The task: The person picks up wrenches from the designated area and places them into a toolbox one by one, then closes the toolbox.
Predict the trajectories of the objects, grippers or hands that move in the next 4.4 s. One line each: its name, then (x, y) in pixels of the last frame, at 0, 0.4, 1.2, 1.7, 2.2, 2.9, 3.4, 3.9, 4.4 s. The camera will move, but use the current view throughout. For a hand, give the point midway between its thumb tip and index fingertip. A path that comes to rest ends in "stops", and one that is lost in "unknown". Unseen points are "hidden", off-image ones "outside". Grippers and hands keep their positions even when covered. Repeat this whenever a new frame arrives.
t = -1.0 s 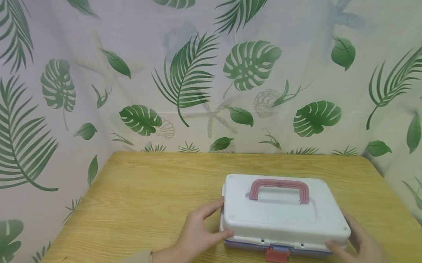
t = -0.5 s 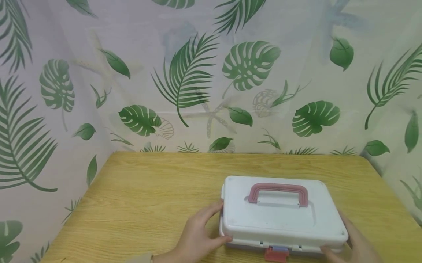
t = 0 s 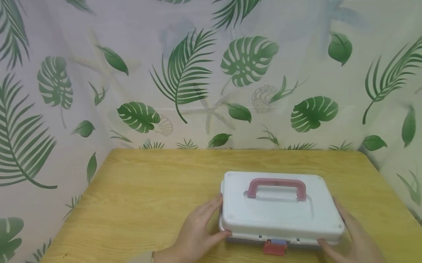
left hand: (233, 208) (234, 209) (264, 221) (277, 222) (278, 224) (273, 225) (276, 225) (270, 222) (272, 219)
right hand: (321, 209) (317, 212) (287, 228) (285, 228) stops

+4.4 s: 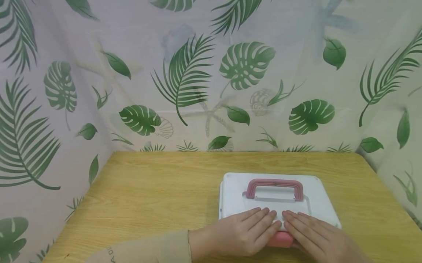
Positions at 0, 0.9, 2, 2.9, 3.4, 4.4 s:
right hand: (288, 229) (287, 228) (288, 224) (286, 226) (285, 226) (285, 221)

